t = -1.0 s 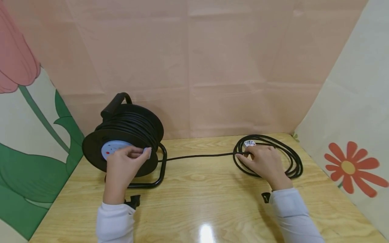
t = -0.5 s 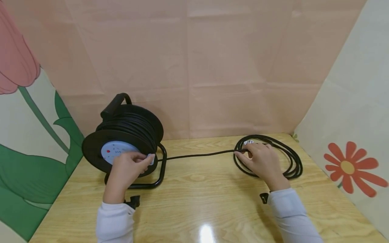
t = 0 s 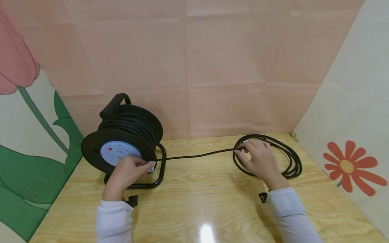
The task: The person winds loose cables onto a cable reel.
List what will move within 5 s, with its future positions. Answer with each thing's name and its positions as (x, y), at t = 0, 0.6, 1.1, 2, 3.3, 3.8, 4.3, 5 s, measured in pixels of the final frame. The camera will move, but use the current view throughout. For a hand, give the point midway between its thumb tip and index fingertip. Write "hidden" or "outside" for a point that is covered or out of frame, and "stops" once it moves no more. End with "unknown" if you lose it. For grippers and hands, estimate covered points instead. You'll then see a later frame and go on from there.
black cable with white plug: (258, 155) (258, 156) (258, 157) (258, 158) (253, 162) stops
left hand: (162, 166) (160, 172) (158, 175) (147, 179) (123, 177) (118, 174) (109, 168) (99, 159)
right hand: (248, 152) (247, 157) (241, 160) (238, 167) (221, 177) (217, 175) (212, 169) (202, 162)

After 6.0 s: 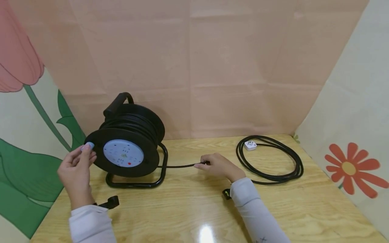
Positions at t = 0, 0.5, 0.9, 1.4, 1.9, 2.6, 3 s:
right hand: (211, 167) (230, 158) (236, 164) (248, 165) (292, 167) (281, 151) unknown

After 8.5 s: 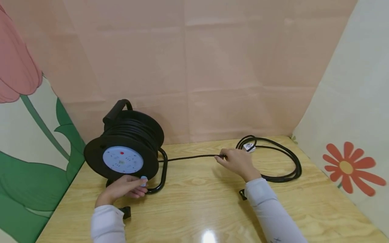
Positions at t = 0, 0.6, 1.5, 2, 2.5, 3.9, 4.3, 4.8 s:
black cable with white plug: (255, 159) (253, 158) (252, 158) (251, 159) (250, 161) (254, 168) (255, 170) (260, 165)
left hand: (155, 183) (139, 185) (116, 177) (104, 168) (97, 157) (104, 145) stops
right hand: (228, 159) (217, 155) (201, 158) (195, 160) (190, 163) (197, 177) (231, 182) (261, 183)

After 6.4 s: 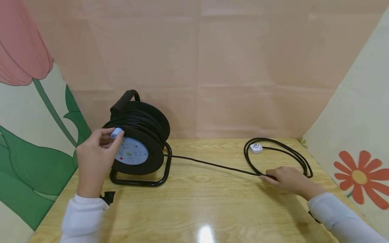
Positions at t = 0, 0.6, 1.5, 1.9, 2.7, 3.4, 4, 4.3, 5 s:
black cable with white plug: (264, 163) (265, 161) (263, 159) (263, 156) (263, 153) stops
left hand: (128, 132) (141, 135) (160, 146) (168, 155) (167, 167) (161, 172) (153, 177) (145, 178) (133, 177)
right hand: (274, 179) (282, 170) (270, 156) (261, 148) (245, 151) (245, 153) (245, 156) (240, 160) (244, 160)

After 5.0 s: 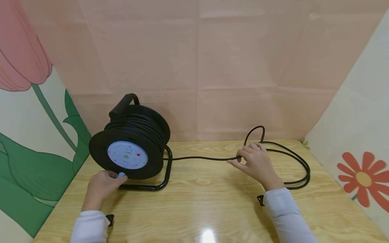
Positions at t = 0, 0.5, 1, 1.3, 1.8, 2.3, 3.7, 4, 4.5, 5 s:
black cable with white plug: (262, 157) (263, 157) (263, 159) (261, 160) (261, 161) (258, 164) (257, 167) (262, 168) (266, 170) (265, 170)
left hand: (133, 181) (122, 174) (112, 166) (105, 158) (101, 152) (102, 147) (133, 138) (140, 139) (153, 145) (165, 152)
right hand: (246, 162) (255, 158) (249, 158) (239, 160) (237, 162) (231, 165) (222, 171) (223, 173) (226, 168) (227, 170)

